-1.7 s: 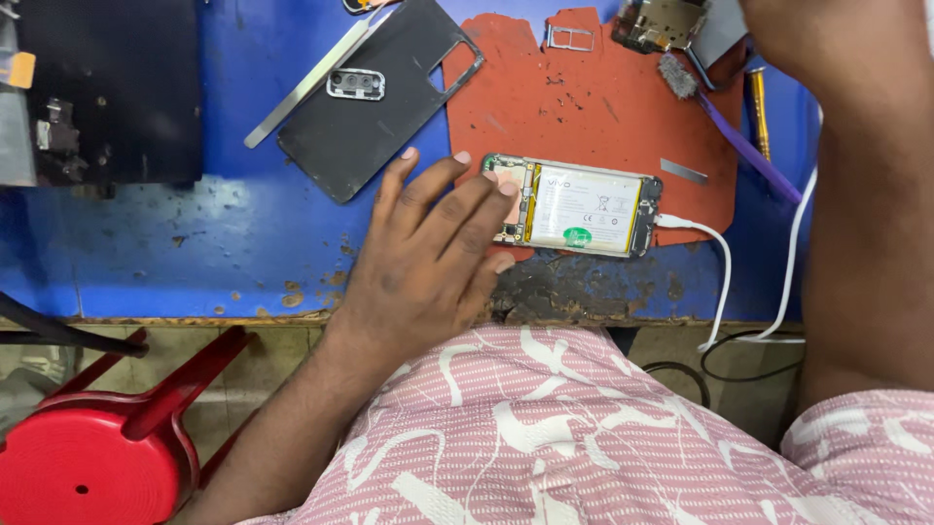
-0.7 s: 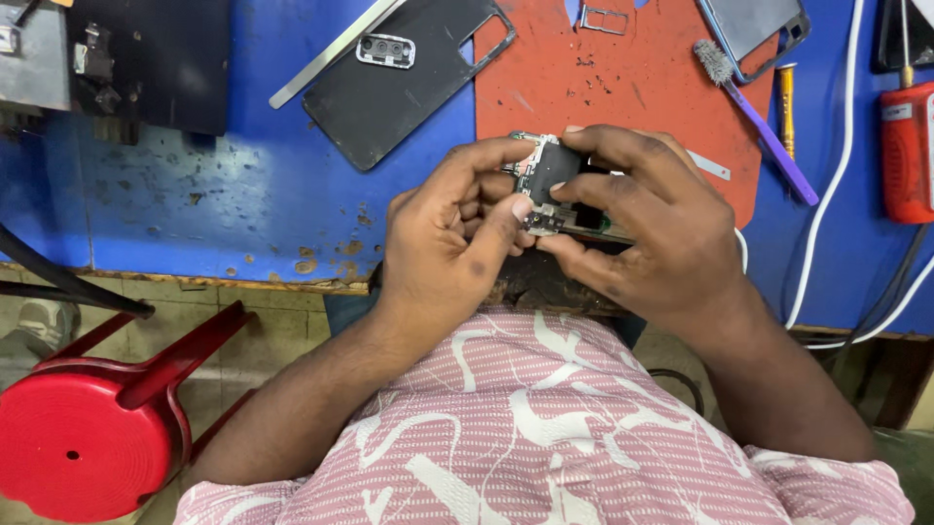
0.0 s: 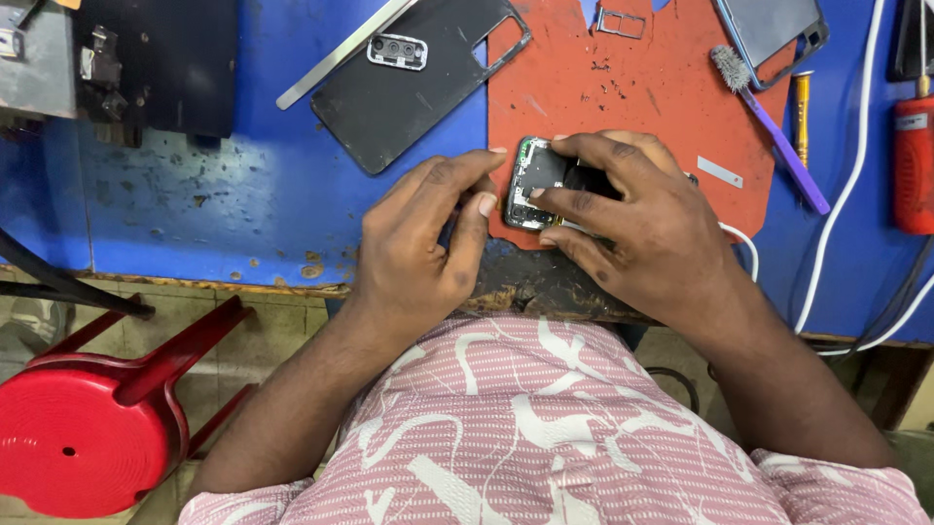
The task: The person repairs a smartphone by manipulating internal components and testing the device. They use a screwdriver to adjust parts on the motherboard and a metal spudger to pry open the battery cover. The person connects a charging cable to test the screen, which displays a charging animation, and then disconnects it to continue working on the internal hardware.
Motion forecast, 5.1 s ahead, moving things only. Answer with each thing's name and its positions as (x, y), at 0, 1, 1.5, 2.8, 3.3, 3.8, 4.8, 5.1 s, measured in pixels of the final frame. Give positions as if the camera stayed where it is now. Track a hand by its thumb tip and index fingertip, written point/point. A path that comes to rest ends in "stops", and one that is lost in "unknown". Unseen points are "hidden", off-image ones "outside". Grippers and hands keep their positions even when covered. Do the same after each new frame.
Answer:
smartphone: (587, 184) (583, 188) (578, 182) (595, 191) (609, 187) (606, 186) (610, 194) (606, 193)
gold precision screwdriver: (801, 117) (801, 117) (801, 117) (801, 117) (801, 117) (843, 85) (811, 38) (712, 164)
left hand: (482, 195)/(493, 153) (473, 275)/(494, 200) (469, 274)/(493, 197) (516, 217)/(543, 175) (531, 213)/(557, 140) (531, 213)/(552, 134) (533, 228)/(551, 132) (533, 231)/(556, 133)
right hand: (543, 246)/(538, 196) (542, 254)/(533, 202) (538, 247)/(532, 203) (699, 193)/(708, 169) (931, 177)/(931, 152) (841, 108)/(871, 50) (783, 72)/(872, 17) (705, 163)/(794, 135)

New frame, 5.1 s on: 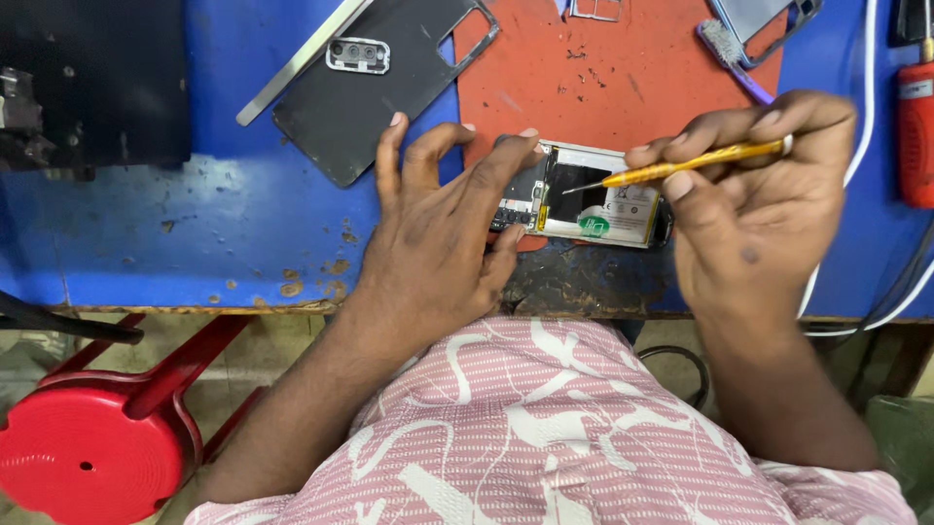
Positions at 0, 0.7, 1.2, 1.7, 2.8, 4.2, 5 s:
smartphone: (584, 195) (569, 186) (567, 183) (567, 183) (566, 184) (568, 183) (579, 188)
gold precision screwdriver: (686, 163) (607, 195) (607, 198) (608, 200) (607, 206) (611, 210) (601, 250)
right hand: (682, 160)/(772, 127) (601, 205)/(653, 179) (599, 208)/(648, 181) (602, 206)/(649, 182) (603, 211)/(652, 196) (604, 216)/(655, 211) (578, 256)/(616, 264)

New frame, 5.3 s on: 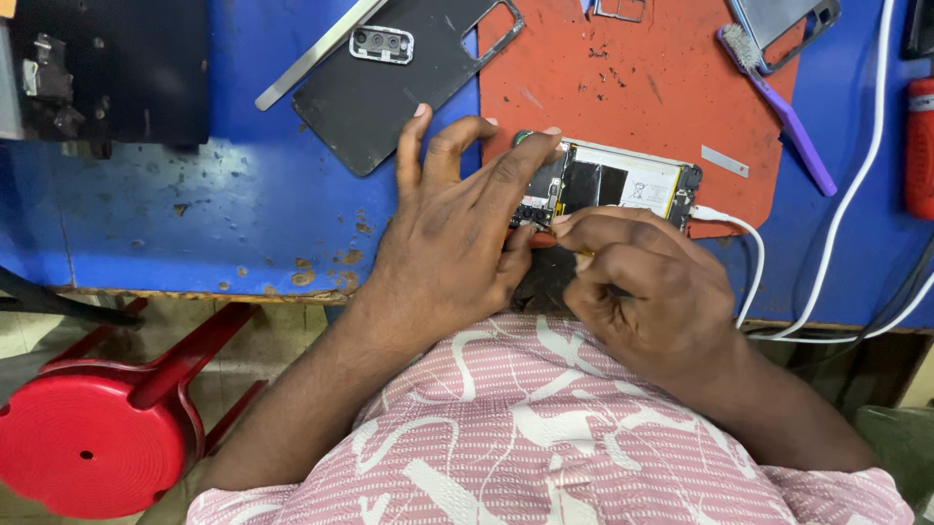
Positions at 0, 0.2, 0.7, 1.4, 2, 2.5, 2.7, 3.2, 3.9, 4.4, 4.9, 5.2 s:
black motherboard cover plate: (543, 185) (542, 183) (539, 180) (540, 183) (542, 171) (537, 172) (544, 168) (551, 169) (551, 169) (542, 166) stops
gold precision screwdriver: (584, 254) (557, 238) (553, 220) (552, 222) (551, 216) (744, 135) (743, 133) (787, 113) stops
blue phone mid-frame with silver panel: (779, 25) (779, 25) (779, 25) (779, 25) (779, 25) (779, 25) (779, 25) outside (724, 86) (620, 182) (612, 180) (608, 177)
left hand: (526, 233)/(549, 135) (521, 235)/(547, 133) (523, 234)/(543, 130) (524, 230)/(551, 124) (523, 236)/(554, 124) (525, 220)/(557, 129) (528, 215)/(543, 110) (520, 203)/(533, 98) (486, 185)/(491, 119) (504, 204)/(524, 156) (505, 207)/(520, 164) (504, 203)/(516, 162)
right hand: (571, 253)/(599, 263) (561, 268)/(579, 243) (552, 254)/(571, 223) (556, 253)/(572, 224) (542, 229)/(557, 206) (767, 143)/(780, 143) (775, 132)/(791, 130) (733, 1)/outside (727, 194)/(749, 90) (607, 244)/(589, 181) (600, 248)/(580, 183) (598, 246)/(584, 179)

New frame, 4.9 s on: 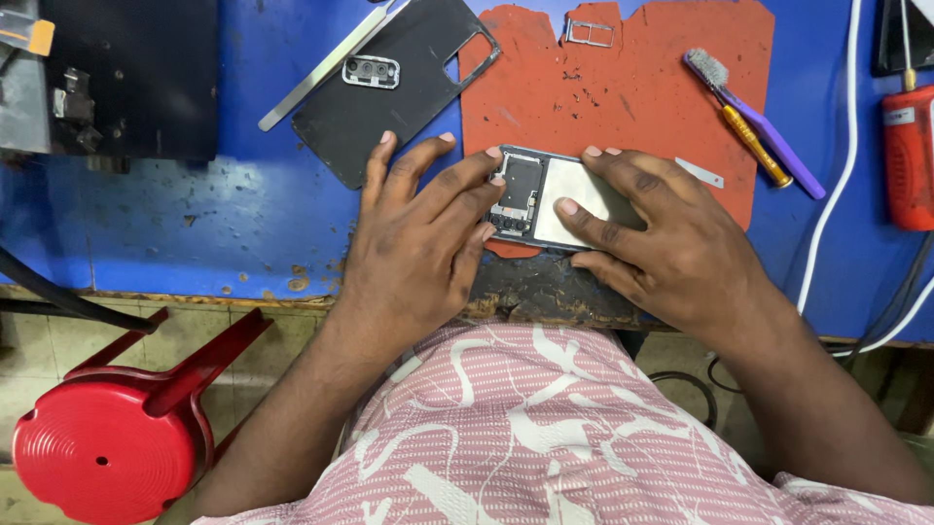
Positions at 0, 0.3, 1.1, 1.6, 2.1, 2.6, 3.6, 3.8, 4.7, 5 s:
smartphone: (576, 203) (573, 200) (566, 189) (560, 176) (550, 164) (585, 164) (668, 178) (671, 177) (571, 160) (556, 159)
blue phone mid-frame with silver panel: (576, 203) (573, 200) (567, 189) (560, 174) (549, 164) (582, 150) (663, 154) (669, 144) (591, 137) (577, 128)
left hand: (484, 228)/(497, 190) (483, 225)/(494, 188) (512, 189)/(540, 152) (503, 186)/(537, 136) (515, 184)/(542, 131) (545, 172)/(555, 141) (619, 195)/(624, 152) (610, 187)/(603, 195) (548, 175)/(534, 132) (542, 174)/(526, 135)
right hand: (575, 266)/(552, 206) (573, 264)/(556, 203) (592, 208)/(592, 167) (577, 181)/(587, 160) (565, 171)/(568, 156) (620, 174)/(644, 146) (704, 178)/(747, 132) (723, 170)/(766, 121) (630, 197)/(666, 163) (614, 198)/(643, 165)

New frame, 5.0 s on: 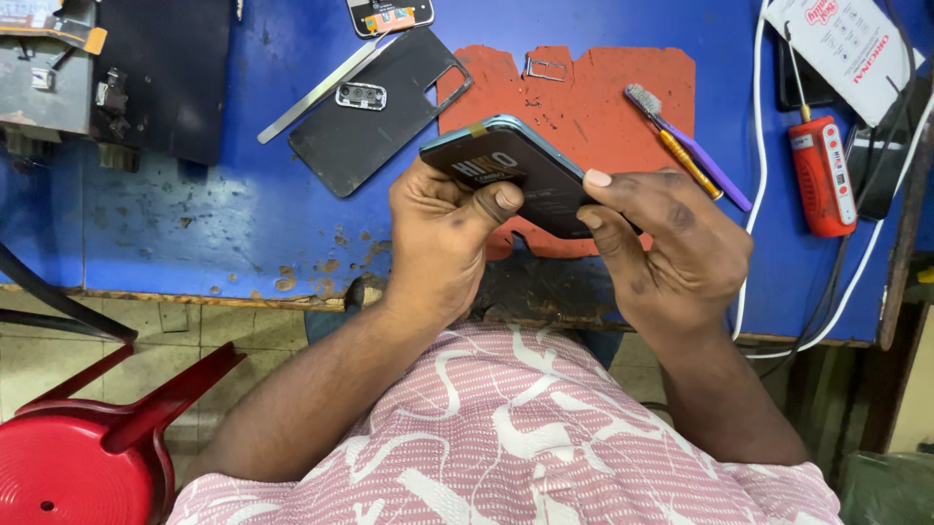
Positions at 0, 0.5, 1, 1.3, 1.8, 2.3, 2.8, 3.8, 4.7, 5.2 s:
smartphone: (528, 178) (524, 166) (532, 164) (554, 227) (541, 208) (599, 197) (580, 164) (594, 170) (527, 203) (541, 204)
black motherboard cover plate: hidden hidden hidden hidden hidden hidden hidden hidden (493, 137) (526, 148)
blue phone mid-frame with silver panel: (546, 149) (546, 140) (544, 145) (557, 226) (546, 209) (599, 191) (587, 119) (607, 141) (527, 203) (541, 204)
white charging cable: (637, 257) (637, 257) (637, 257) (669, 282) (716, 319) (706, 201) (693, 150) (705, 174) (683, 204) (688, 299)
left hand: (516, 190)/(502, 157) (503, 176)/(488, 143) (489, 161)/(456, 101) (525, 215)/(546, 156) (513, 211)/(525, 199) (604, 214)/(604, 175) (582, 149)/(580, 113) (574, 183)/(576, 142) (550, 285)/(571, 267) (476, 216)/(459, 151)
right hand: (580, 211)/(604, 181) (584, 217)/(629, 160) (596, 209)/(618, 182) (576, 227)/(581, 211) (691, 212)/(712, 198) (635, 210)/(660, 187) (625, 155)/(644, 140) (637, 172)/(663, 133) (618, 186)/(629, 130) (587, 231)/(613, 144)

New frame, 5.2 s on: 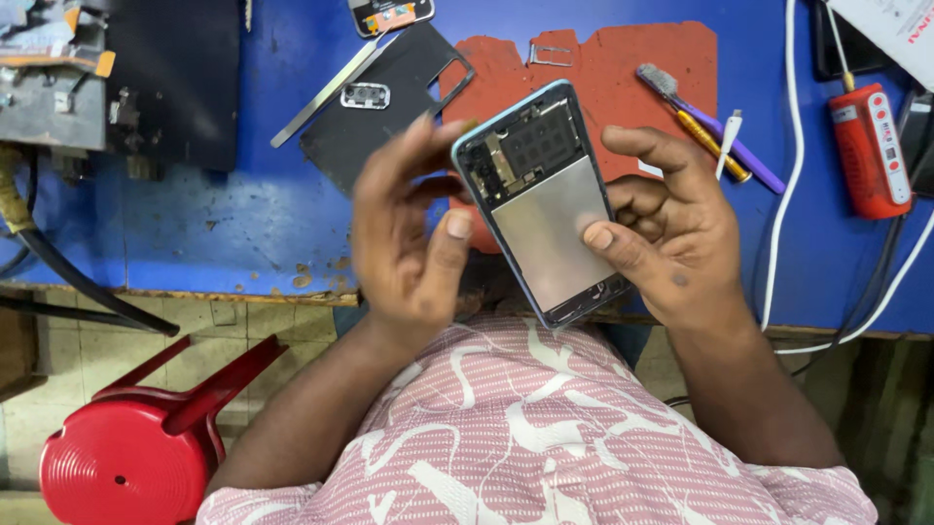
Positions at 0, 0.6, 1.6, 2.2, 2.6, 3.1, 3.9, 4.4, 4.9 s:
smartphone: (543, 204) (507, 223) (508, 188) (576, 44) outside stops
black motherboard cover plate: (525, 149) (491, 171) hidden hidden hidden hidden hidden hidden hidden
blue phone mid-frame with silver panel: (543, 204) (507, 223) (536, 153) hidden hidden hidden hidden hidden hidden
left hand: (470, 222)/(449, 158) (499, 202)/(518, 187) (494, 181)/(484, 154) outside outside outside outside stops
right hand: (591, 231)/(616, 139) (556, 248)/(581, 177) (551, 228)/(584, 176) (611, 60)/(643, 1) (591, 42)/outside (595, 55)/outside (596, 50)/outside stops

